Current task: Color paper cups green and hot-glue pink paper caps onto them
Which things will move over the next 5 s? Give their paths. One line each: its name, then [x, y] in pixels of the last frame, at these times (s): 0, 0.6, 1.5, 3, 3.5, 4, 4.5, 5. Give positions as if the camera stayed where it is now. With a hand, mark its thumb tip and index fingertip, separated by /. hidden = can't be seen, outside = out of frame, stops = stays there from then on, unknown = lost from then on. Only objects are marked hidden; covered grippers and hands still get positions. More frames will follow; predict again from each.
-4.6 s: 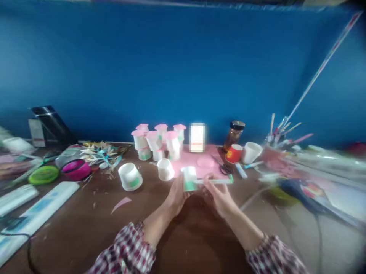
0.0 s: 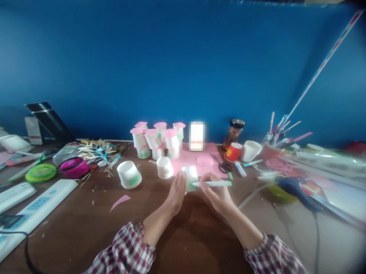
left hand: [181, 174]/[181, 171] [184, 173]/[189, 175] [184, 173]/[190, 174] unknown
right hand: [202, 182]/[203, 186] [201, 183]/[203, 187] [203, 180]/[205, 184] [202, 182]/[204, 186] [200, 184]/[204, 188] [208, 176]/[209, 180] [206, 178]/[208, 184] [204, 180]/[207, 185]

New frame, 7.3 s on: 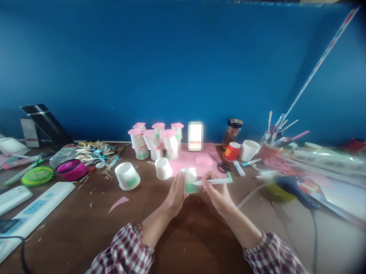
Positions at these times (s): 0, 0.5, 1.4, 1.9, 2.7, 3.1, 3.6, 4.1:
green marker with white barrel: [213, 182] [213, 182] [215, 181] [214, 181] [217, 179] [217, 180] [224, 180] [217, 180]
right hand: [202, 179]/[205, 184] [202, 179]/[205, 184] [204, 178]/[206, 184] [204, 178]/[207, 184] [207, 176]/[208, 178] [207, 176]/[207, 177] [210, 172]/[208, 170] [207, 175]/[204, 176]

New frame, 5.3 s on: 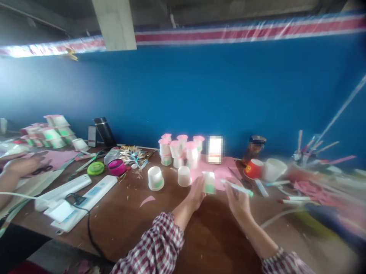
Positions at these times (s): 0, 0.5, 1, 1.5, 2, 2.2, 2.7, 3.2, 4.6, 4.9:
green marker with white barrel: [237, 187] [235, 189] [233, 191] [233, 191] [234, 190] [234, 191] [238, 191] [234, 192] [231, 193] [231, 192]
right hand: [226, 183]/[225, 180] [226, 184]/[225, 181] [223, 185]/[222, 182] [224, 185]/[222, 182] [225, 184]/[223, 181] [225, 185]/[223, 182] [225, 185]/[223, 186] [222, 187]/[221, 187] stops

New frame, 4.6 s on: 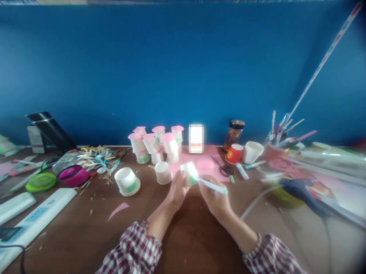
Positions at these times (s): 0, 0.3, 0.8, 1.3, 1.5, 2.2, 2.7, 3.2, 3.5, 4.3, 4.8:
green marker with white barrel: [212, 185] [213, 184] [215, 183] [216, 182] [216, 183] [220, 179] stops
right hand: [201, 183]/[199, 181] [202, 181]/[200, 180] [203, 180]/[202, 180] [205, 180]/[203, 179] [204, 180]/[202, 179] [208, 176]/[206, 178] stops

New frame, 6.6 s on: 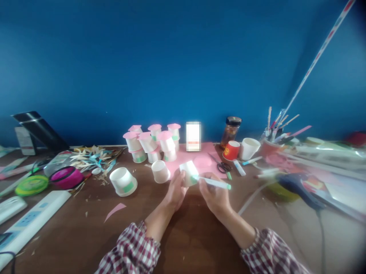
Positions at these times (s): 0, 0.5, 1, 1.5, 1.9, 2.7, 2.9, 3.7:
right hand: [200, 180]/[200, 181] [201, 179]/[200, 180] [204, 177]/[202, 179] [205, 176]/[203, 178] [206, 175]/[204, 178] [205, 176]/[203, 179] [206, 175]/[204, 178] [203, 178]/[202, 181]

